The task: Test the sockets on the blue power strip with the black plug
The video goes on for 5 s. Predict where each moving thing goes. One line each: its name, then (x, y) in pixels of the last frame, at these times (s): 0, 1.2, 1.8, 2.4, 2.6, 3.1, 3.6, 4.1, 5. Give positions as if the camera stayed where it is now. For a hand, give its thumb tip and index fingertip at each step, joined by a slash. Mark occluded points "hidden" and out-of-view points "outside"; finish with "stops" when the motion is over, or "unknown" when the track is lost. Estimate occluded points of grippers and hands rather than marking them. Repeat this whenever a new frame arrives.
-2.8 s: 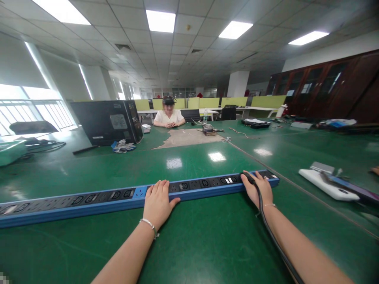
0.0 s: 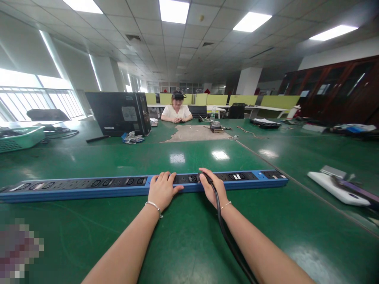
black plug with cord: (205, 174) (186, 181) (182, 174) (147, 175) (149, 177) (150, 181) (150, 180) (112, 177) (116, 181)
left hand: (182, 186)/(176, 174) (181, 186)/(189, 174) (185, 175)/(185, 170) (151, 178)/(149, 172) (153, 179)/(154, 173) (155, 182)/(157, 175) (156, 181)/(158, 175) (118, 177)/(118, 169) (121, 183)/(123, 175)
right hand: (202, 175)/(199, 170) (185, 184)/(184, 173) (192, 192)/(187, 177) unknown

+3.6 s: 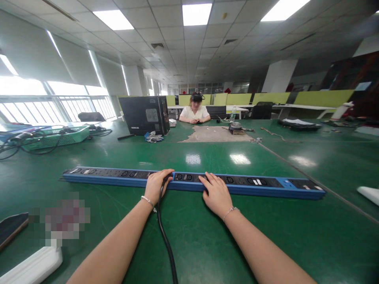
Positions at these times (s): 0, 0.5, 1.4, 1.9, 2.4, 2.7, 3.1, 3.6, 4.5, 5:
black plug with cord: (168, 176) (136, 170) (139, 174) (137, 170) (166, 171) (167, 176) (168, 175) (192, 175) (198, 181) (196, 179)
left hand: (173, 177)/(174, 172) (141, 171)/(142, 164) (143, 176)/(145, 169) (138, 170)/(138, 164) (168, 174)/(170, 168) (170, 176)/(173, 171) (170, 177)/(173, 172) (193, 179)/(196, 171) (197, 182)/(203, 171) (193, 183)/(194, 174)
right hand: (207, 190)/(199, 177) (207, 189)/(199, 178) (206, 189)/(199, 178) (207, 189)/(199, 177) (207, 189)/(199, 177) (207, 190)/(199, 177) (210, 189)/(211, 175) (207, 187)/(210, 175) (202, 188)/(198, 170) (199, 180)/(193, 172)

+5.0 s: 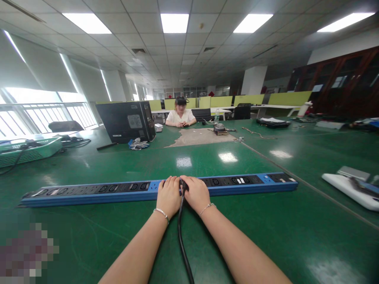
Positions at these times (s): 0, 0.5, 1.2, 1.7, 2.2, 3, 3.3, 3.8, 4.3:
black plug with cord: (183, 185) (217, 171) (227, 179) (248, 164) (259, 173) (275, 167) (270, 174) (267, 176) (267, 175)
left hand: (180, 190)/(180, 180) (189, 192)/(180, 179) stops
right hand: (185, 186)/(180, 178) (214, 172)/(214, 165) (225, 181)/(220, 174) (250, 168)/(248, 160) (258, 173)/(255, 169) (277, 170)/(273, 163) (272, 172)/(268, 168) (265, 176)/(261, 172) (269, 174)/(267, 169)

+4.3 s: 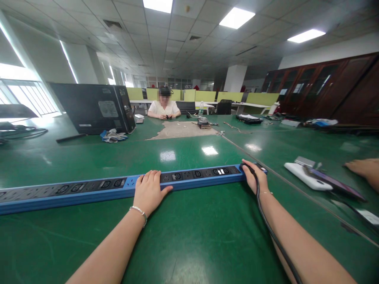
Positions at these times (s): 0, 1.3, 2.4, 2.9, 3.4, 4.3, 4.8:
black plug with cord: (244, 166) (244, 160) (211, 172) (210, 172) (215, 164) (171, 169) (169, 170)
right hand: (246, 164)/(244, 160) (246, 161)/(243, 155) (207, 171)/(203, 166) (207, 171)/(204, 165) (217, 162)/(211, 162) (165, 167)/(166, 167) (163, 169)/(166, 170)

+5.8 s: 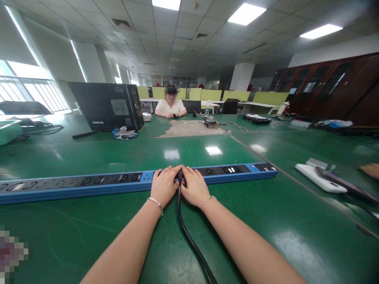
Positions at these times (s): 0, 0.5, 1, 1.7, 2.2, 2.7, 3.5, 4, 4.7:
black plug with cord: (180, 174) (180, 174) (180, 173) (143, 170) (142, 171) (146, 175) (100, 174) (107, 177) (109, 167)
left hand: (177, 179)/(182, 167) (179, 175)/(182, 169) (182, 175)/(181, 168) (145, 173)/(144, 167) (146, 174)/(144, 166) (150, 179)/(149, 171) (103, 177)/(102, 170) (110, 181)/(112, 172) (113, 170)/(110, 162)
right hand: (182, 182)/(181, 167) (191, 187)/(182, 170) stops

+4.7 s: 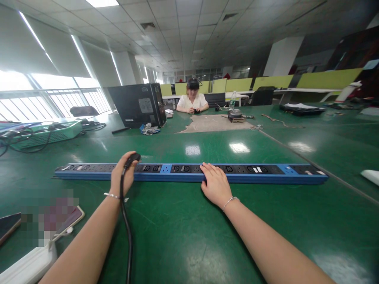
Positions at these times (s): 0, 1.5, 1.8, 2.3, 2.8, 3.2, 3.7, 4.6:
black plug with cord: (134, 158) (164, 168) (173, 161) (195, 164) (196, 166) (198, 168) (196, 169) (242, 157)
left hand: (138, 160)/(135, 153) (165, 168)/(167, 163) (175, 164)/(174, 156) (197, 167)/(197, 160) (199, 169)/(198, 162) (198, 172)/(200, 163) (192, 173)/(194, 163) (200, 179)/(193, 163)
right hand: (205, 181)/(200, 167) (212, 179)/(210, 165) (206, 179)/(210, 164) unknown

